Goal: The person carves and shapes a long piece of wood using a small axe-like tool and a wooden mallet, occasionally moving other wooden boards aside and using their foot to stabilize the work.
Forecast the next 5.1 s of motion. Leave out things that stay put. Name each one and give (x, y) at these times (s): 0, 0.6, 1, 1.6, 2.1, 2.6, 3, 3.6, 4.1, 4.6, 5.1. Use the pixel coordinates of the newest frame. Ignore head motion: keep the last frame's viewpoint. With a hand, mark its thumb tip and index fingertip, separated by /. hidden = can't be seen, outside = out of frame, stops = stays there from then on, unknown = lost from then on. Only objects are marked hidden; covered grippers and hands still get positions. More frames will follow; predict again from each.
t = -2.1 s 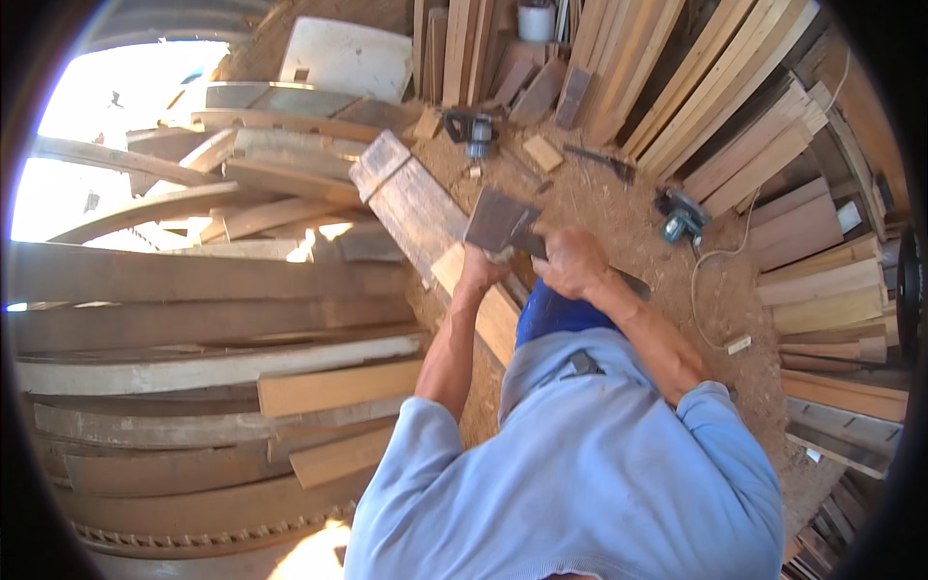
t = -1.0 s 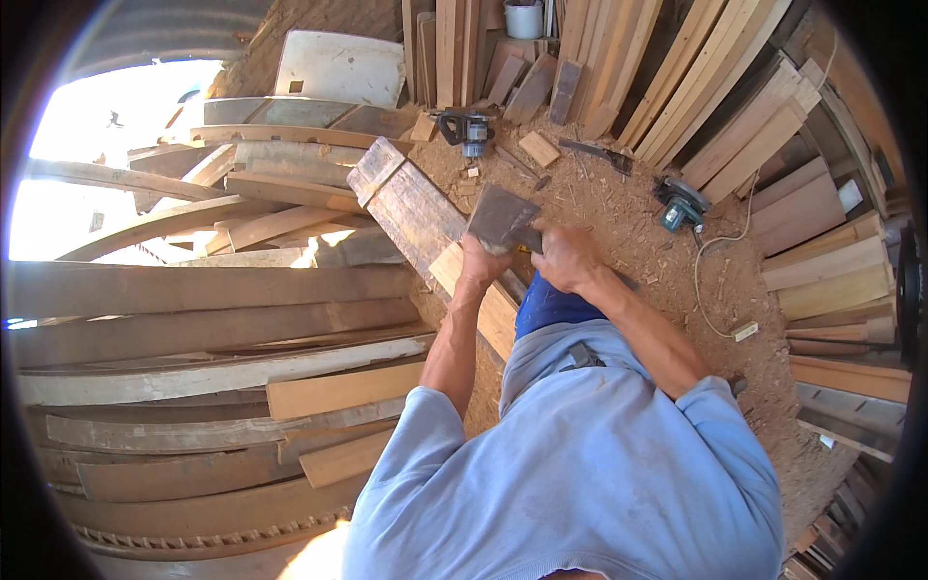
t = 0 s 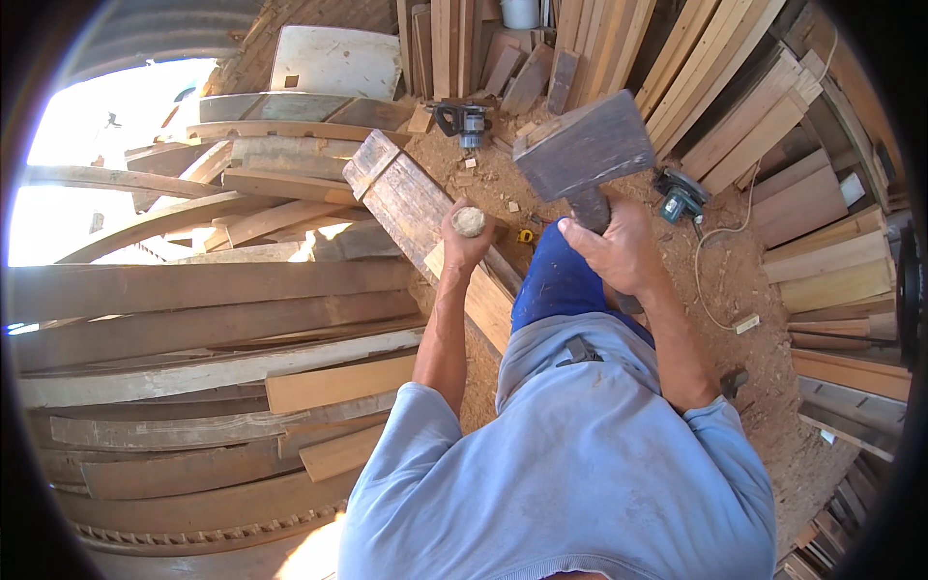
dark wooden mallet: (584, 152) (534, 201) (593, 157) (519, 216) (596, 164) (522, 227) (579, 182) (531, 229) (587, 174) (539, 215) (580, 165)
chisel with round wooden handle: (468, 222) (491, 236) (472, 225) (510, 250) (477, 231) (504, 255) (484, 238) (523, 260) (490, 238) (520, 254) (498, 246)
left hand: (492, 214)/(482, 218) (508, 231)/(500, 220) (494, 216)/(484, 222) (523, 244)/(516, 231) (500, 221)/(490, 227) (526, 243)/(520, 236) (509, 231)/(499, 235) (539, 247)/(536, 231) (512, 230)/(502, 236) (538, 251)/(533, 243) (521, 237)/(510, 241)
right hand: (569, 223)/(574, 209) (554, 250)/(566, 247) (581, 224)/(587, 213) (551, 256)/(562, 248) (583, 232)/(590, 216) (553, 263)/(560, 243) (574, 246)/(578, 233) (567, 264)/(573, 249) (585, 242)/(591, 225) (571, 262)/(575, 242) (575, 235)/(581, 219)

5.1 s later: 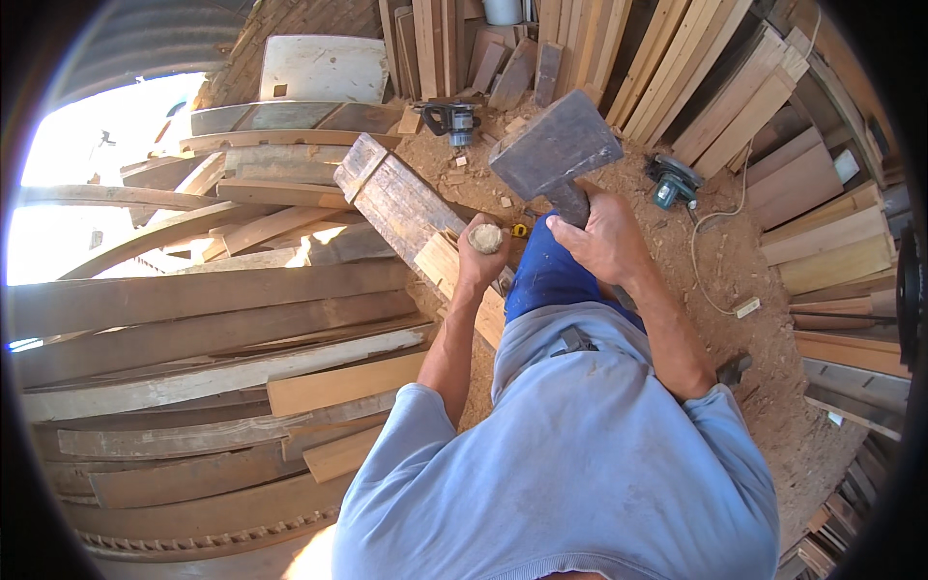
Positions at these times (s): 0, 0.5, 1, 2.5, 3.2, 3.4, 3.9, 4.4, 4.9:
dark wooden mallet: (557, 152) (524, 208) (526, 165) (605, 174) (662, 181) (666, 208) (667, 257) (710, 306) (724, 371)
chisel with round wooden handle: (486, 239) (508, 256) (428, 210) (603, 251) (649, 252) (655, 276) (666, 333) (698, 375) (702, 440)
long pale wooden plank: (490, 315) (490, 315) (490, 315) (490, 315) (522, 347) (528, 356) (533, 355) (556, 368) (555, 367)
left hand: (508, 229)/(498, 235) (526, 253)/(522, 245) (451, 195)/(441, 203) (621, 250)/(621, 225) (590, 415)/(545, 406) (618, 420)/(576, 419) (603, 382)/(549, 375) (608, 429)/(573, 418) (610, 424)/(582, 414)
right hand: (555, 222)/(563, 206) (550, 260)/(555, 244) (536, 237)/(543, 221) (586, 211)/(583, 207) (634, 219)/(634, 222) (637, 245)/(637, 249) (646, 309)/(650, 302) (686, 348)/(689, 345) (694, 413)/(698, 409)

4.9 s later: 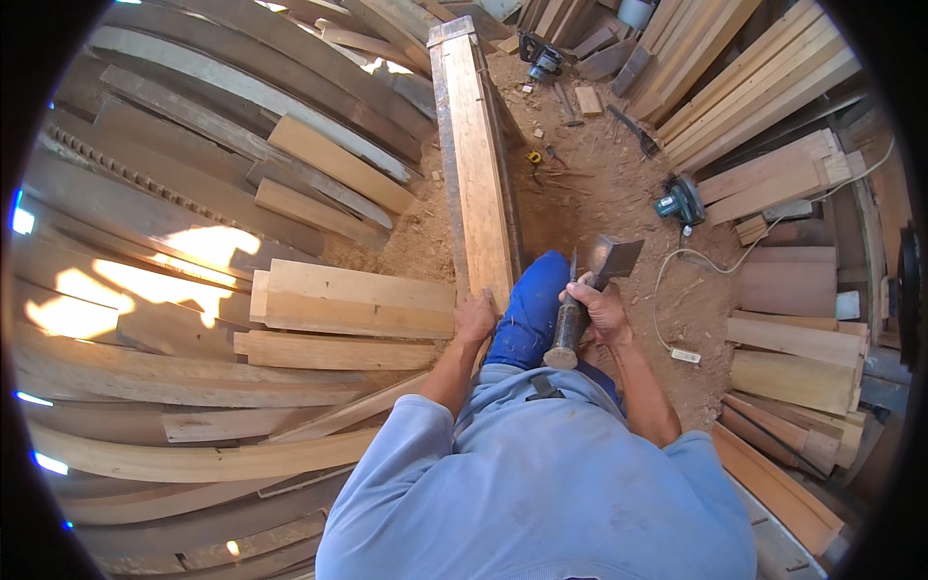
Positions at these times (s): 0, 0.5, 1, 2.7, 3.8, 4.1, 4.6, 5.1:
dark wooden mallet: (616, 261) (582, 250) (575, 247) (645, 246) (649, 242) (551, 226) (579, 240) (638, 252)
chisel with round wooden handle: (567, 328) (541, 314) (487, 222) (510, 223) (513, 233) (521, 250) (503, 214) (517, 224)
long pale wooden plank: (483, 217) (474, 234) stops
left hand: (499, 314)/(482, 290) (518, 313)/(513, 277) (520, 224)/(508, 222) (532, 226)/(522, 227) (534, 237)/(523, 235) (539, 256)/(539, 243) (528, 215)/(518, 216) (540, 228)/(528, 229)
right hand: (570, 285)/(577, 288) (547, 276)/(549, 282) (537, 271)/(545, 285) (584, 255)/(594, 252) (577, 246)/(588, 239) (548, 257)/(558, 252) (556, 276)/(567, 265) (591, 274)/(600, 265)

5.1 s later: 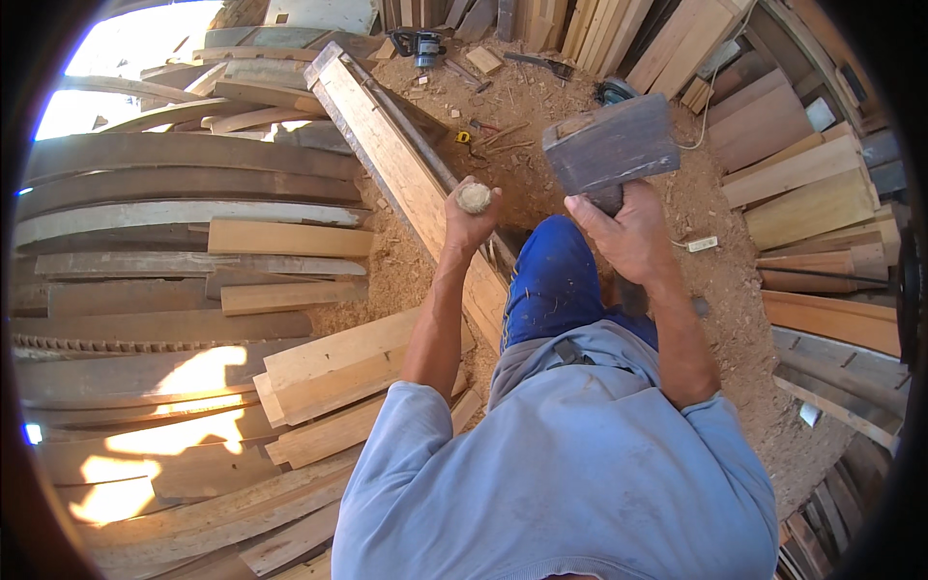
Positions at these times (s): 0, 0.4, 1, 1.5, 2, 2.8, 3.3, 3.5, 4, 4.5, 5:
dark wooden mallet: (610, 149) (638, 132) (567, 162) (636, 136) (531, 198) (530, 187) (543, 211) (586, 195) (653, 192) (705, 170) (653, 179)
chisel with round wooden handle: (474, 197) (484, 203) (496, 219) (483, 206) (514, 240) (505, 219) (510, 247) (495, 222) (645, 259) (692, 228) (660, 242)
long pale wooden plank: (434, 226) (434, 226) (434, 226) (434, 226) (434, 226) (434, 226) (434, 226) (434, 226) (434, 226) (455, 267) (480, 301)
left hand: (499, 189)/(488, 196) (508, 196)/(495, 202) (516, 214)/(506, 216) (506, 199)/(494, 206) (529, 225)/(528, 210) (529, 218)/(523, 206) (524, 241)/(517, 227) (526, 203)/(512, 207) (540, 275)/(507, 253) (506, 291)/(462, 279) (568, 392)/(517, 392)
right hand: (574, 199)/(578, 185) (591, 180)/(595, 172) (545, 206)/(549, 193) (583, 178)/(584, 170) (545, 224)/(556, 214) (545, 216)/(555, 206) (556, 251)/(562, 237) (570, 245)/(567, 240) (635, 226)/(638, 227) (685, 196)/(687, 197) (642, 215)/(646, 213)

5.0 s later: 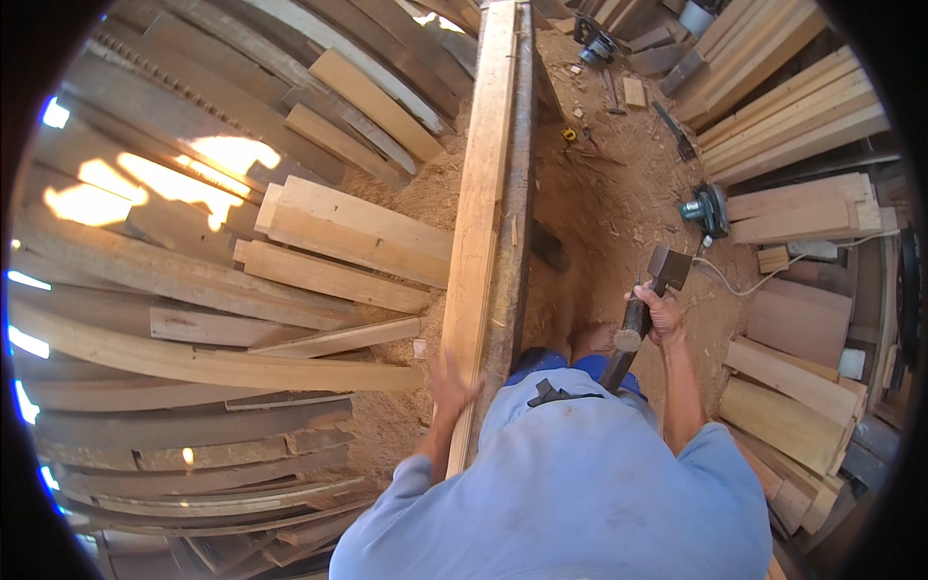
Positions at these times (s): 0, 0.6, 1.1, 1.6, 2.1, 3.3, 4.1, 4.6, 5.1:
dark wooden mallet: (667, 270) (637, 321) (647, 397) (657, 471) (640, 539) outside outside outside outside
chisel with round wooden handle: (635, 319) (599, 372) (599, 438) (606, 495) (597, 544) outside outside (469, 557) (466, 562)
long pale wooden plank: (471, 254) (478, 288) (479, 304) (475, 363) (469, 443) (451, 546) stops
left hand: (483, 376)/(446, 345) (499, 407)/(474, 369) (505, 396)/(474, 361) (472, 422)/(441, 395) (487, 485)/(463, 454) (499, 569)/(504, 564) outside (487, 561)/(479, 560) (483, 567)/(480, 563)
right hand: (637, 288)/(642, 289) (602, 344)/(610, 342) (609, 415)/(616, 414) (621, 478)/(625, 476) (612, 536)/(615, 532) outside outside outside outside

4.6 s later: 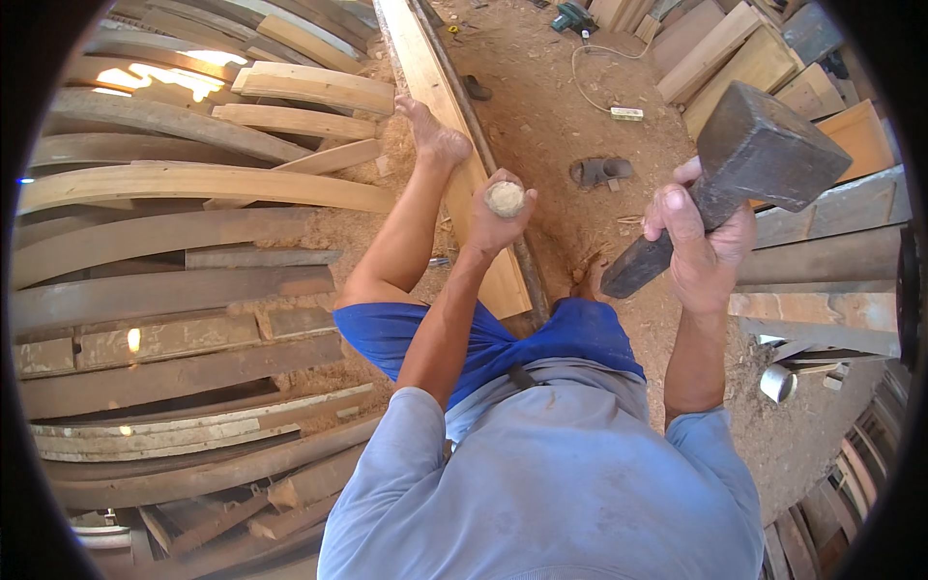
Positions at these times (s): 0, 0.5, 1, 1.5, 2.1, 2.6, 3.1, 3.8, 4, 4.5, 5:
dark wooden mallet: (763, 154) (530, 205) (689, 163) (785, 197) (533, 231) (528, 223) (669, 194) (758, 191) (761, 186) (566, 192) (670, 192)
chisel with round wooden handle: (505, 199) (513, 236) (512, 184) (513, 228) (503, 264) (505, 275) (509, 199) (519, 188) (520, 195) (528, 227) (515, 199)
left hand: (535, 192)/(522, 196) (541, 224)/(532, 214) (535, 183)/(525, 186) (543, 217)/(530, 223) (533, 249)/(531, 244) (535, 258)/(531, 242) (544, 189)/(528, 190) (548, 184)/(535, 187) (548, 190)/(536, 192) (545, 222)/(547, 200) (546, 194)/(533, 196)
right hand: (668, 191)/(678, 174) (568, 236)/(574, 221) (611, 214)/(619, 203) (669, 201)/(680, 212) (564, 250)/(570, 232) (558, 264)/(565, 240) (603, 243)/(608, 231) (672, 210)/(677, 224) (670, 204)/(676, 214) (580, 238)/(592, 225) (623, 237)/(626, 221)

